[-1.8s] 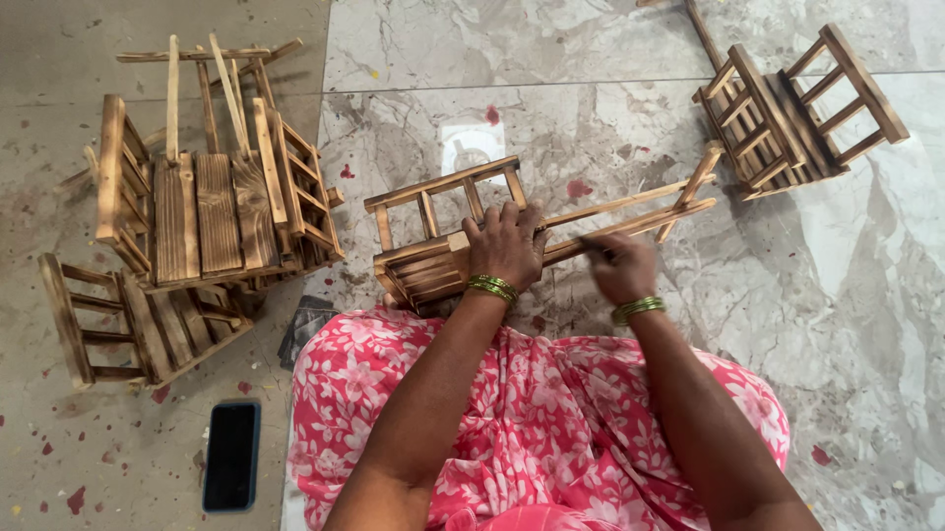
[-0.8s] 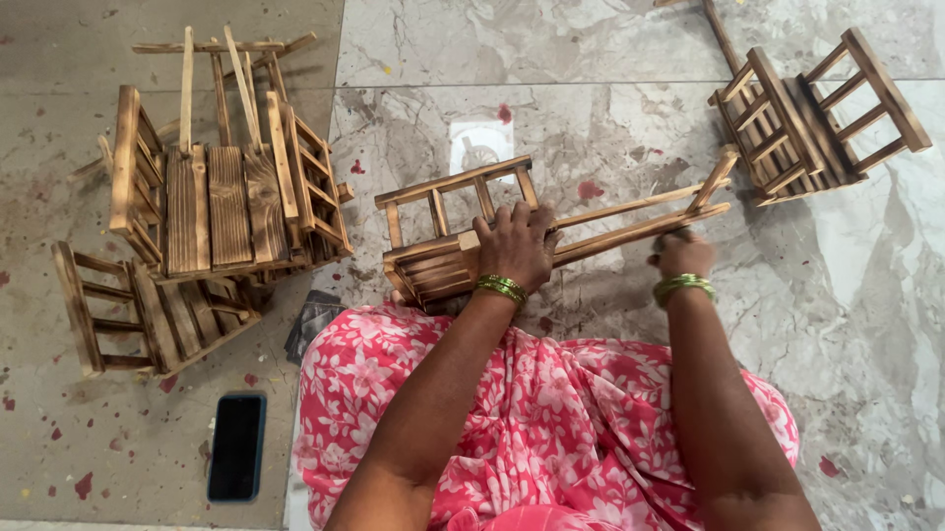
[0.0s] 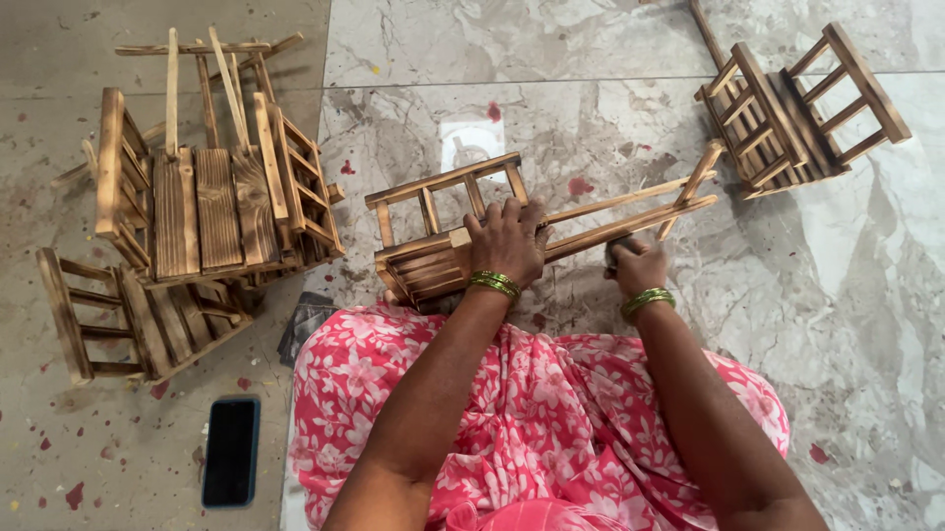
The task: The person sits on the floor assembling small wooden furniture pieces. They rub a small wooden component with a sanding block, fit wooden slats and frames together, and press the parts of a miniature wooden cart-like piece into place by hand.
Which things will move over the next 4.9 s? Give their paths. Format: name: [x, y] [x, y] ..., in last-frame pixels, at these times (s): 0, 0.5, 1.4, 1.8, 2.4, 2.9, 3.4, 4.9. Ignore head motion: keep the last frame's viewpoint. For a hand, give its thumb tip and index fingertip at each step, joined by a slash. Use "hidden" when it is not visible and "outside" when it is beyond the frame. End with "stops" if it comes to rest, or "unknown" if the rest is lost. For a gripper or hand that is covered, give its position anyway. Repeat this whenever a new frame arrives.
miniature wooden cart: [495, 236] [494, 234] [545, 220] [548, 221] [554, 210] [555, 212] [553, 209] [564, 200]
small dark sanding block: [616, 248] [568, 268] [603, 204] [584, 224] [575, 237] [611, 216] [615, 232] hidden
left hand: [539, 237]/[536, 204] [540, 233]/[533, 203] [494, 242]/[484, 221] [546, 256]/[486, 186] [550, 251]/[507, 181] [547, 257]/[502, 187] [551, 249]/[504, 195] [557, 249]/[511, 197]
right hand: [609, 240]/[605, 237] [568, 268]/[564, 258] [619, 215]/[603, 204] [586, 249]/[572, 222] [610, 253]/[578, 231] [616, 245]/[598, 220] [622, 234]/[619, 224] [586, 253]/[581, 247]

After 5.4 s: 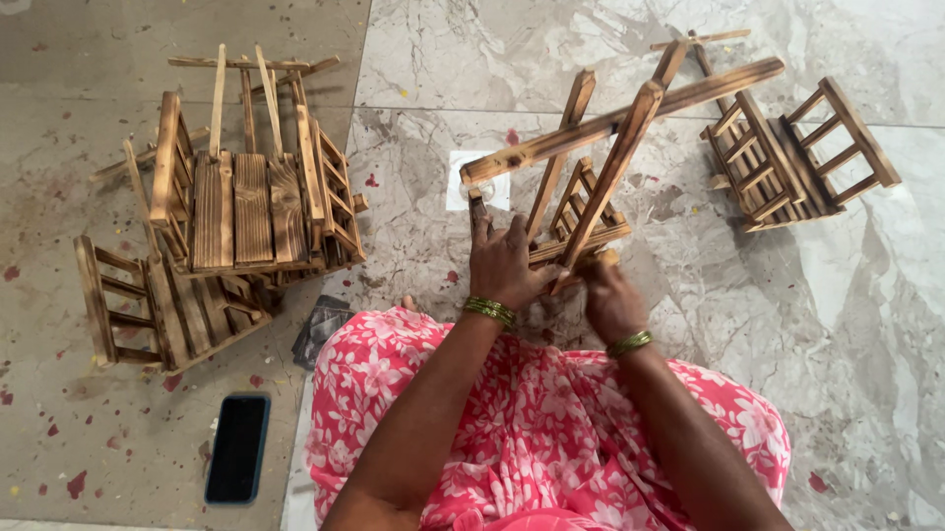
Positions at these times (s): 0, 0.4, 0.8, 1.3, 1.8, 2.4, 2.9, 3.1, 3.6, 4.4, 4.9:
miniature wooden cart: [573, 227] [571, 227] [574, 227] [570, 226] [569, 224] [588, 224] [606, 220] stops
small dark sanding block: hidden [601, 260] [603, 259] [618, 257] [630, 256] hidden hidden hidden hidden hidden hidden
left hand: [565, 270]/[525, 222] [562, 270]/[521, 223] [561, 271]/[521, 221] [563, 274]/[521, 219] [536, 266]/[511, 238] [547, 269]/[549, 235] [561, 271]/[559, 236] stops
right hand: [597, 275]/[582, 276] [604, 275]/[592, 268] [607, 269]/[592, 268] [620, 261]/[617, 256] [629, 260]/[629, 258] [572, 294]/[571, 292] [573, 293]/[564, 283] [570, 301]/[558, 290] [572, 295]/[562, 286] [568, 294]/[552, 289] [555, 298]/[547, 297]

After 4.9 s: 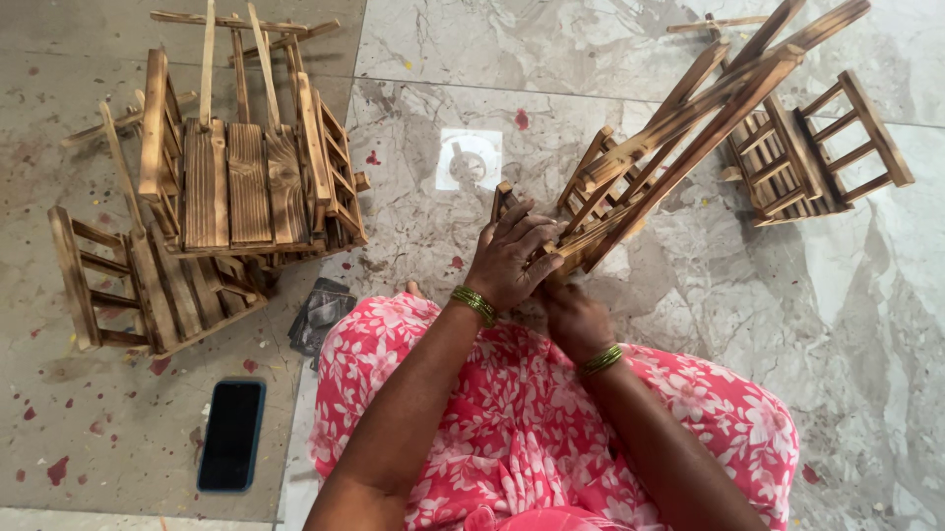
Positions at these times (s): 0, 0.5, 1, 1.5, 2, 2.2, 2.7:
miniature wooden cart: [608, 207] [607, 207] [603, 206] [602, 208] [584, 217] [559, 218] [544, 222]
small dark sanding block: hidden hidden hidden hidden [608, 267] [604, 271] [551, 272]
left hand: [560, 260]/[560, 226] [559, 263]/[557, 230] [561, 261]/[561, 225] [558, 261]/[558, 226] [551, 263]/[547, 232] [533, 243]/[523, 216] [530, 234]/[503, 221]
right hand: [555, 285]/[547, 284] [575, 283]/[561, 271] [562, 286]/[548, 281] [556, 294]/[545, 277] [612, 275]/[609, 266] [607, 279]/[604, 266] [556, 294]/[542, 281]

